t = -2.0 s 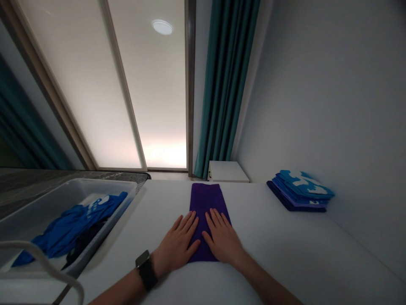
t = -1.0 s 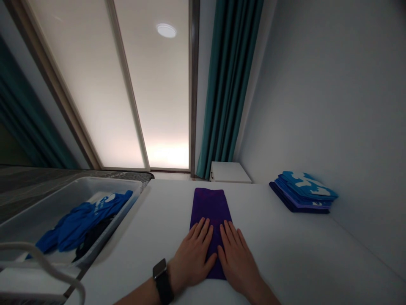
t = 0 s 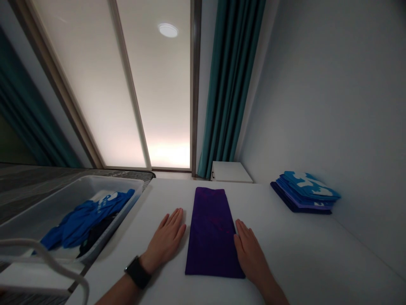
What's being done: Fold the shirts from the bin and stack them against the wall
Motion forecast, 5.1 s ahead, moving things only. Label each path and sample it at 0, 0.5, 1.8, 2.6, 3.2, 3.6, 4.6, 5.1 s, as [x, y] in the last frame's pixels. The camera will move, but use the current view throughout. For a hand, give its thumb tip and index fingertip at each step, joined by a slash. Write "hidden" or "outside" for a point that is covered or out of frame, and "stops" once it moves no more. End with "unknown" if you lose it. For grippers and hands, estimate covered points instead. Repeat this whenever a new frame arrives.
purple shirt: [213, 228] [212, 224] [212, 225] [211, 220] stops
left hand: [184, 225]/[185, 210] [217, 258]/[224, 235] [222, 265]/[222, 233] [220, 261]/[228, 234] [227, 294]/[238, 255] [203, 287]/[217, 253] [202, 259]/[204, 259] [195, 250]/[202, 251]
right hand: [235, 236]/[235, 222] [222, 247]/[219, 228] [229, 253]/[227, 231] [247, 269]/[229, 259] [243, 268]/[231, 267] [243, 264]/[230, 265] [226, 260]/[224, 260] [223, 255]/[221, 253]

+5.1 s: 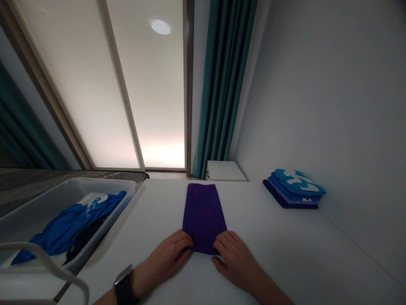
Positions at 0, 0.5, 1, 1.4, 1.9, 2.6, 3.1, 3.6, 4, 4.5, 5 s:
left hand: [189, 250]/[196, 251] [180, 260]/[191, 224] [184, 239]/[188, 240] [186, 230]/[187, 221] [182, 204]/[184, 201] [190, 195]/[189, 202] [188, 193]/[186, 202] [186, 192]/[183, 201] [188, 194]/[185, 202] stops
right hand: [217, 253]/[215, 252] [221, 253]/[212, 252] [216, 219]/[214, 224] [210, 200]/[210, 203] [207, 199]/[207, 202] [214, 197]/[213, 200] [213, 196]/[214, 201] [212, 196]/[213, 199] [212, 194]/[213, 199] [214, 194]/[216, 199] [190, 215]/[193, 202]

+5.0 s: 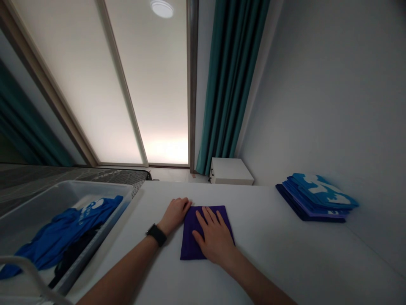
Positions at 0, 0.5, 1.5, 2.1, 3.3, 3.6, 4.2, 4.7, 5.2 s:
purple shirt: [207, 232] [207, 233] [205, 232] [198, 235] stops
left hand: [191, 202]/[188, 210] [194, 211]/[196, 199] [203, 219]/[204, 207] [204, 222]/[210, 213] [167, 252]/[167, 255] [168, 264]/[169, 267] [170, 268]/[173, 268] [165, 234]/[169, 235] [177, 204]/[177, 210]
right hand: [194, 230]/[196, 211] [197, 229]/[199, 211] [227, 229]/[220, 217] [225, 235]/[224, 240] [221, 240]/[224, 252] [221, 241]/[224, 252] [221, 241]/[224, 253] [221, 239]/[226, 251] [222, 241]/[221, 243]

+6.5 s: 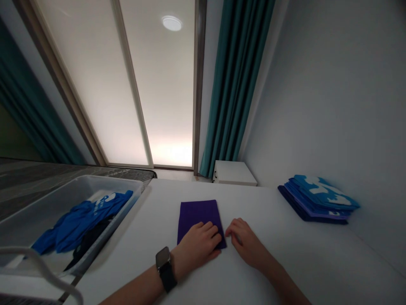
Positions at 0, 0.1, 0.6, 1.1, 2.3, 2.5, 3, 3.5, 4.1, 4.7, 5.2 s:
purple shirt: [200, 225] [201, 224] [200, 224] [200, 223] [207, 235] [211, 242] [211, 246] [211, 245] [213, 244] [260, 230] [317, 217]
left hand: [220, 252]/[217, 244] [221, 249]/[217, 244] [216, 234]/[214, 237] [212, 230]/[211, 233] [211, 229]/[213, 226] [201, 221]/[203, 212] [197, 215]/[197, 215] [194, 212]/[194, 216] [210, 230]/[211, 219] [250, 215]/[247, 214] [305, 204]/[303, 205]
right hand: [235, 236]/[227, 240] [237, 236]/[228, 240] [230, 240]/[228, 241] [224, 238]/[223, 246] [229, 236]/[223, 228] [230, 230]/[227, 227] [224, 217]/[221, 220] [223, 217]/[221, 219] [226, 223]/[228, 222] [268, 210]/[267, 212] [336, 206]/[331, 208]

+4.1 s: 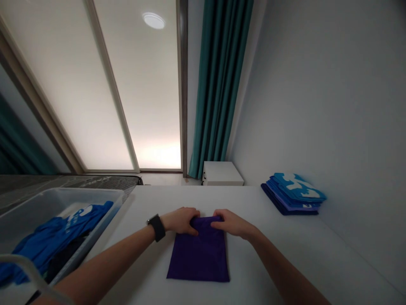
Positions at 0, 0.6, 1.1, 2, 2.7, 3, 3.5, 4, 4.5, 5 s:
purple shirt: [200, 250] [244, 230] [293, 213] [303, 177] [301, 175] [299, 176] [301, 176] [304, 176] [303, 177] [301, 178]
left hand: [197, 236]/[198, 224] [234, 216]/[232, 216] [282, 202]/[281, 203] [278, 168]/[281, 169] [292, 186]/[310, 183] [292, 188]/[306, 186] [309, 193]/[316, 180] [305, 187]/[313, 178] [282, 167]/[276, 160] [278, 165]/[276, 165]
right hand: [213, 226]/[214, 225] [251, 210]/[250, 211] [307, 201]/[303, 203] [311, 191]/[304, 179] [320, 193]/[313, 183] [325, 196]/[322, 186] [332, 195]/[330, 191] [339, 197]/[336, 193] [312, 198]/[323, 187] [319, 199]/[328, 189]

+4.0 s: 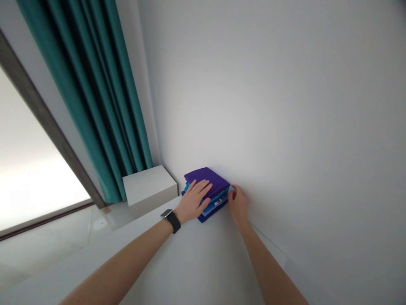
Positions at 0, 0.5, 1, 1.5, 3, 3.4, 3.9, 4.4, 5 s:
left hand: [207, 197]/[212, 184] [191, 176]/[186, 168] [188, 173]/[189, 172] [187, 174]/[188, 178] [206, 200]/[206, 201] [208, 203]/[208, 201] [206, 199]/[206, 200] [205, 200]/[206, 199] [186, 182]/[191, 181]
right hand: [232, 190]/[230, 186] [215, 202]/[221, 188] [220, 201]/[225, 188] [227, 191]/[227, 182] [214, 207]/[211, 201] [213, 208]/[211, 201] [225, 196]/[228, 183] [225, 191]/[225, 181] [225, 191]/[225, 182]

